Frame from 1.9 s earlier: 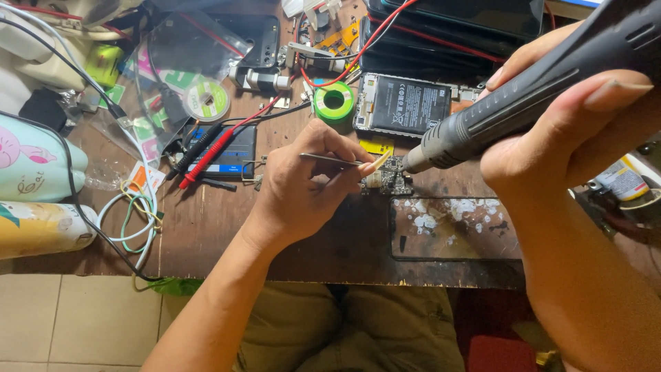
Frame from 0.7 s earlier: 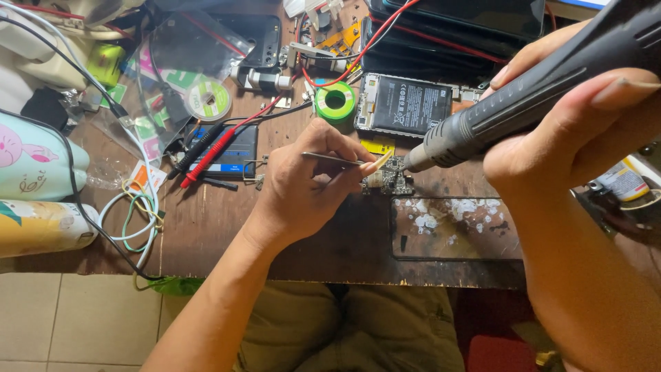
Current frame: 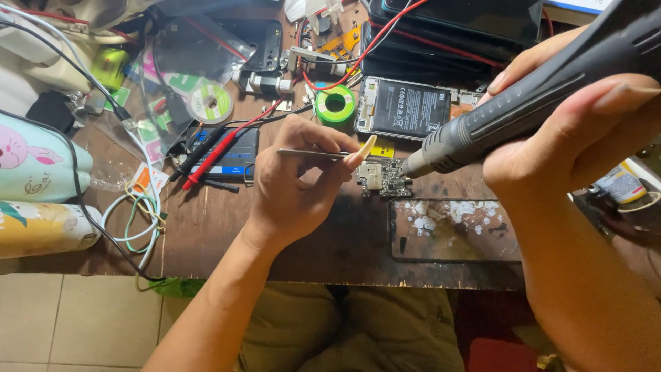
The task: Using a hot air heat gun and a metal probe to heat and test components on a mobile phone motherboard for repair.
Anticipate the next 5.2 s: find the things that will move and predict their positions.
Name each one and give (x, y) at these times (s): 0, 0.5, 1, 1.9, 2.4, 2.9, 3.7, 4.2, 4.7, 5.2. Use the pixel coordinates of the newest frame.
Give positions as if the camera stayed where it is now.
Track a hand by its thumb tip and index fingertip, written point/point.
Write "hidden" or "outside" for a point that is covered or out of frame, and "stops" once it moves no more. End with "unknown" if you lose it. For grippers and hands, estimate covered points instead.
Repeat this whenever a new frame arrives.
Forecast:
metal tweezers: (326, 155) (315, 149) (312, 145) (321, 150) (321, 150) (321, 151) (320, 150) (322, 150) (325, 148) (332, 149)
left hand: (357, 156)/(338, 158) (340, 149)/(316, 147) (333, 145)/(320, 140) (344, 152)/(333, 146) (346, 153)/(332, 149) (345, 152)/(331, 150) (344, 151)/(331, 147) (343, 151)/(329, 144) (345, 152)/(325, 139) (347, 155)/(327, 143)
right hand: (610, 72)/(575, 90) (627, 68)/(587, 85) (527, 113)/(496, 114) (623, 68)/(586, 83) (615, 73)/(588, 79) (553, 162)/(515, 88) (596, 106)/(579, 105) (624, 89)/(559, 110) (550, 56)/(500, 94) (619, 59)/(539, 92)

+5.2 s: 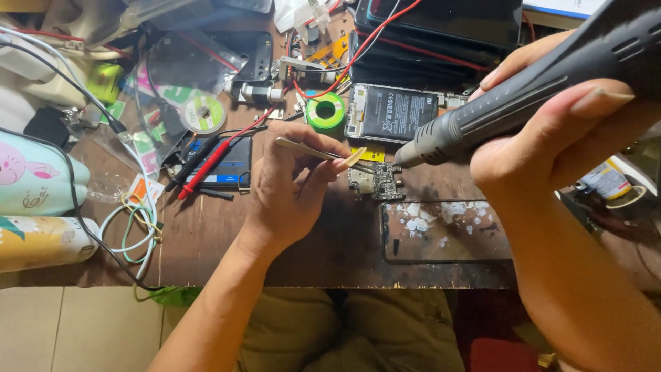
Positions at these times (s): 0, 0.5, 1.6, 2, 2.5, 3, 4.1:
black hot air gun: (525, 99) (516, 98) (490, 141) (477, 135) (459, 136) (473, 137) (535, 90)
left hand: (337, 160)/(317, 149) (341, 157)/(319, 149) (339, 152)/(326, 141) (327, 155)/(316, 151) (325, 161)/(312, 159) (330, 163)/(318, 160) (350, 155)/(337, 147)
right hand: (586, 62)/(519, 94) (490, 143)/(468, 62) (577, 129)/(520, 129) (547, 126)/(500, 117) (525, 133)/(494, 127) (539, 129)/(505, 124) (624, 75)/(568, 43)

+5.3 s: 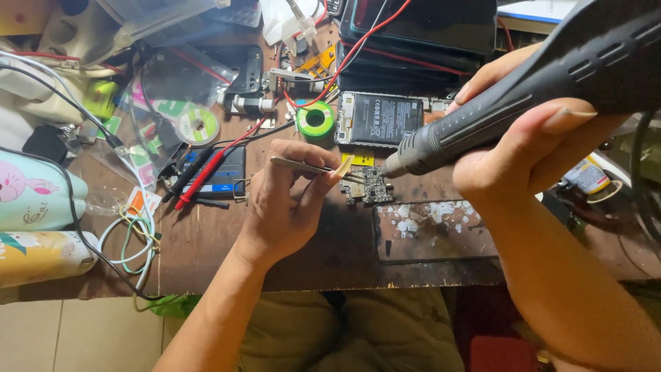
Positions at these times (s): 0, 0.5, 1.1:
black hot air gun: (502, 104) (554, 88) (585, 100)
metal tweezers: (315, 170) (309, 164) (293, 154)
left hand: (333, 173)/(321, 163) (328, 168)/(313, 159) (316, 154)/(296, 150)
right hand: (564, 104)/(589, 47) (660, 55)/outside outside

